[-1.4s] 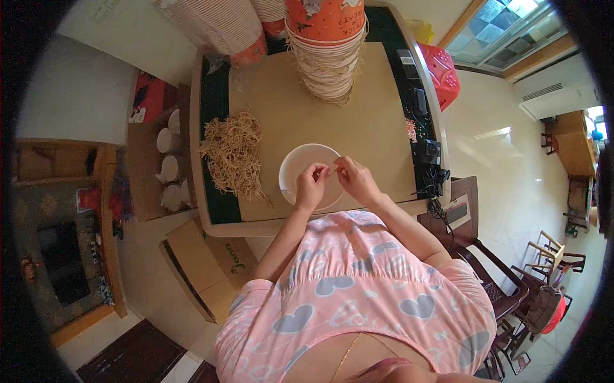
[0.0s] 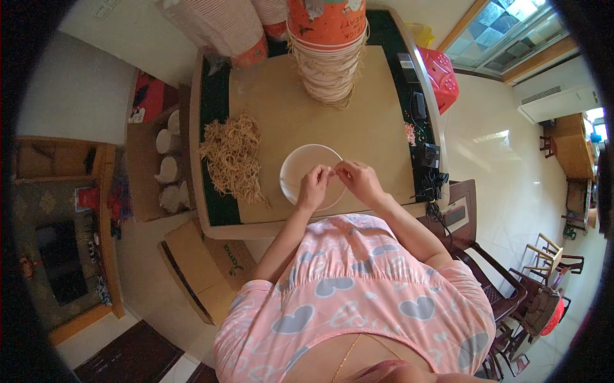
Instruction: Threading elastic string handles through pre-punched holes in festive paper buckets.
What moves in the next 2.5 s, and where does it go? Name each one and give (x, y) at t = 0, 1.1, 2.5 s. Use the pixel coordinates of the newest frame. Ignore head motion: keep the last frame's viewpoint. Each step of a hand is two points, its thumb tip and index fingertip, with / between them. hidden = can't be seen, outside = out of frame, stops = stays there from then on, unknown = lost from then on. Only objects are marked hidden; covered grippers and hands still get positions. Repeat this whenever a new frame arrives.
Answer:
orange paper bucket with white interior: (313, 177) (314, 181) (338, 187)
tan elastic string handle: (334, 171) (346, 177) (338, 153)
left hand: (328, 169)/(330, 175) (344, 181)/(344, 186) (305, 170)/(315, 173)
right hand: (340, 174)/(338, 170) (351, 175)/(350, 170) (360, 163)/(355, 168)

